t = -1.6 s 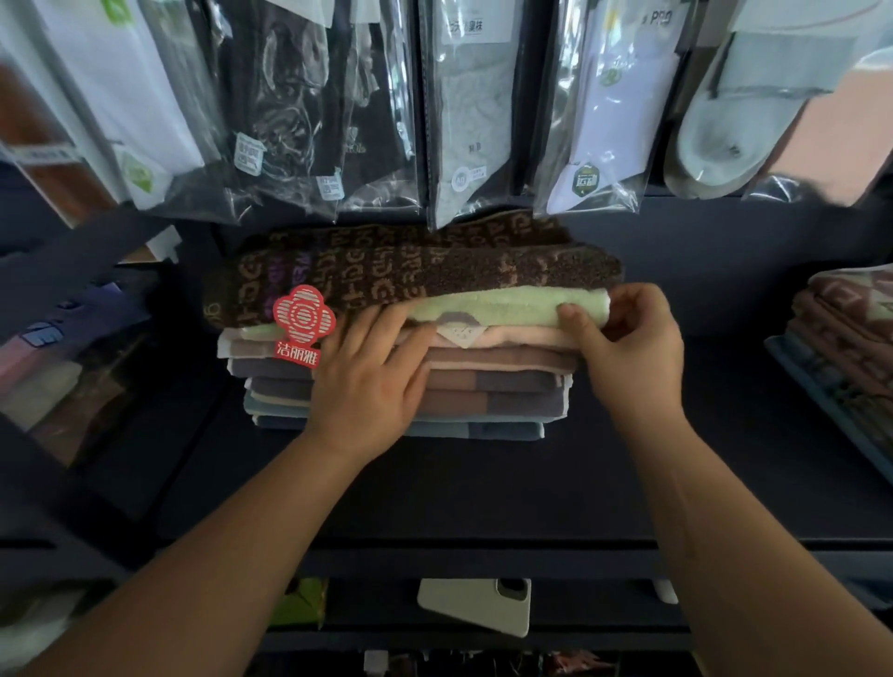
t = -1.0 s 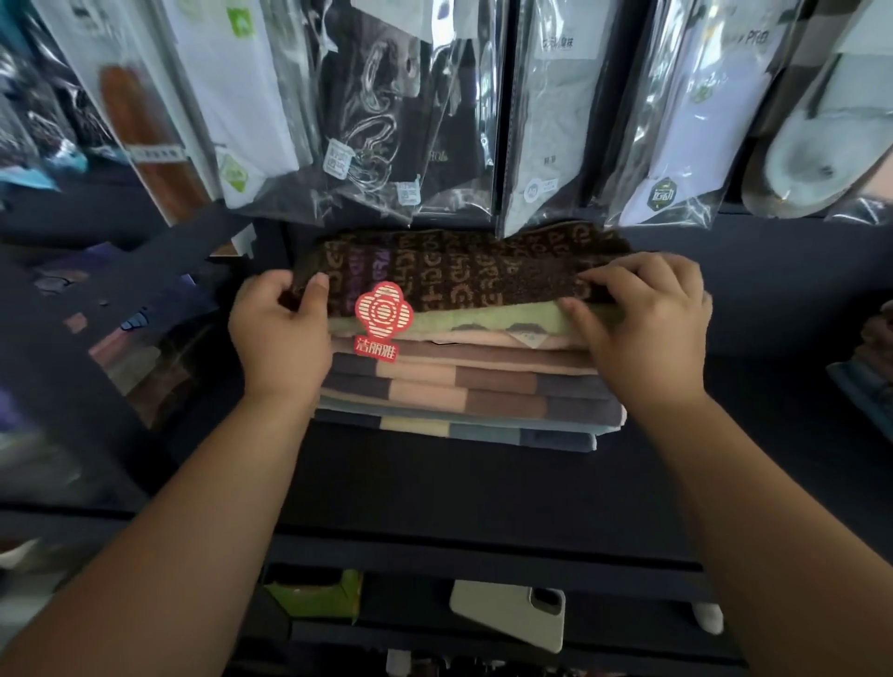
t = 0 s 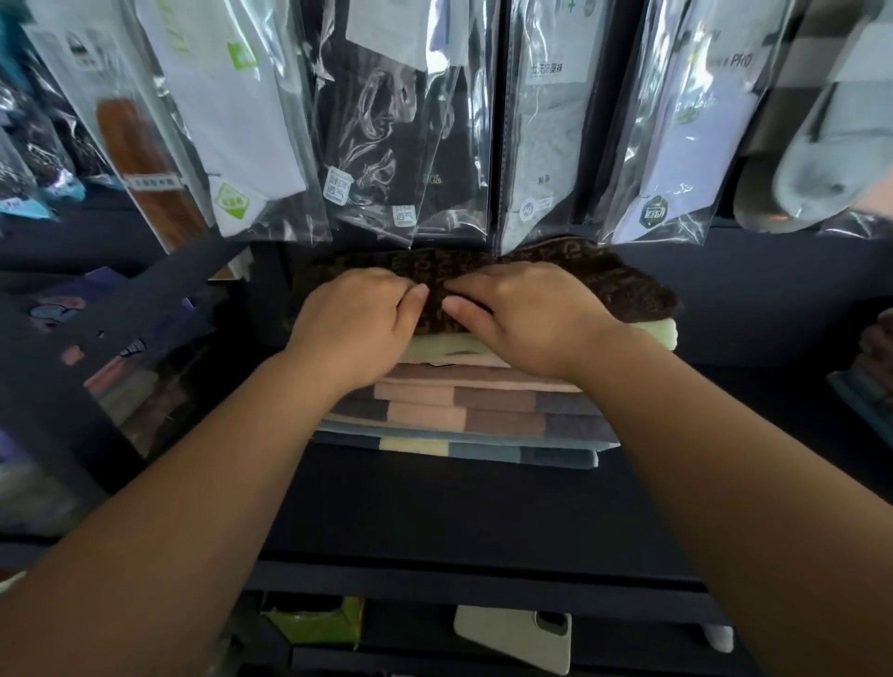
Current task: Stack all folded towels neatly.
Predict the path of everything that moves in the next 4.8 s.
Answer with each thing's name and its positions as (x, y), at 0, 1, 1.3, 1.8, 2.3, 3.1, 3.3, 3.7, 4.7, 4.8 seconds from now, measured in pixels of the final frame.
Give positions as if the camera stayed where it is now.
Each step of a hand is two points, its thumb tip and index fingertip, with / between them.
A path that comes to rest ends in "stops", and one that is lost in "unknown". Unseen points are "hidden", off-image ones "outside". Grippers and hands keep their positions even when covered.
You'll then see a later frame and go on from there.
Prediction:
brown patterned towel: (477, 289) (483, 296) (472, 295) (480, 293) (462, 297) (431, 292) stops
stack of pink and blue towels: (872, 377) (872, 377) (872, 377) (872, 377) (872, 377) (872, 377) outside outside outside outside
left hand: (420, 280)/(410, 305) (360, 252)/(349, 246) (363, 263)/(335, 254) (417, 309)/(399, 266) (460, 370)/(426, 303) (614, 392)/(573, 341) (767, 421)/(724, 377) outside/(813, 352) (793, 401)/(775, 412) (760, 384)/(744, 395)
right hand: (445, 297)/(444, 282) (481, 288)/(497, 256) (504, 287)/(523, 268) (462, 290)/(475, 265) (582, 306)/(611, 288) (740, 340)/(740, 332) (863, 390)/outside outside outside/(864, 404) (877, 447)/(830, 387)

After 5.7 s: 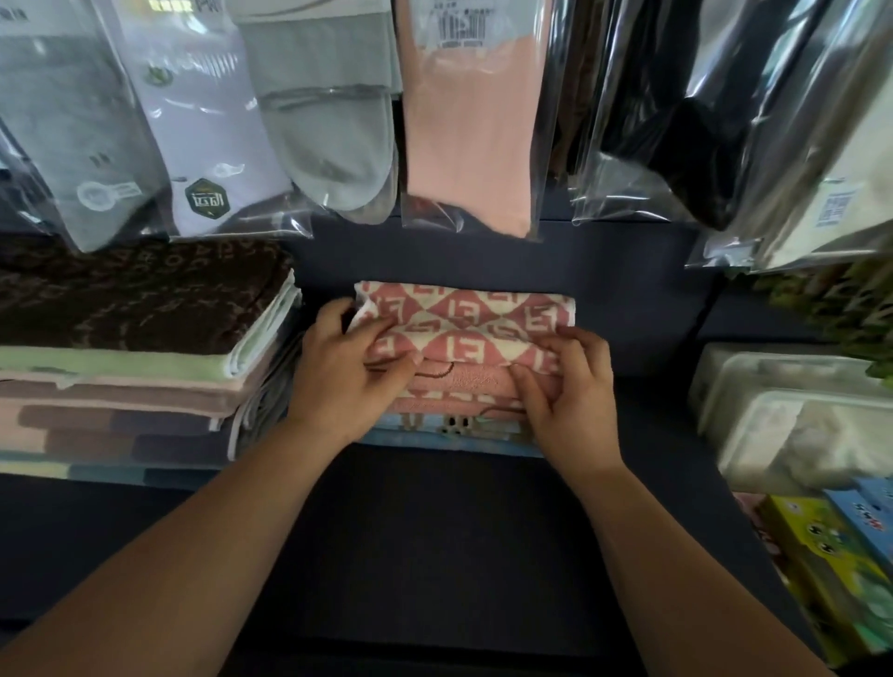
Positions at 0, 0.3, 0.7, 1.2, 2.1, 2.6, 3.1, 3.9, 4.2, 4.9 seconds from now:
left hand: (413, 352)/(392, 325) (433, 326)/(428, 302) (443, 334)/(436, 298) (401, 390)/(387, 344) (430, 438)/(347, 345) (399, 431)/(333, 349) (299, 359)/(336, 337) (349, 290)/(386, 301) (359, 314)/(339, 268) (432, 341)/(422, 296)
right hand: (514, 370)/(534, 348) (478, 325)/(484, 310) (468, 333)/(494, 310) (498, 391)/(516, 347) (470, 428)/(580, 360) (509, 436)/(613, 366) (623, 368)/(588, 366) (574, 302)/(539, 321) (551, 319)/(578, 292) (471, 350)/(512, 307)

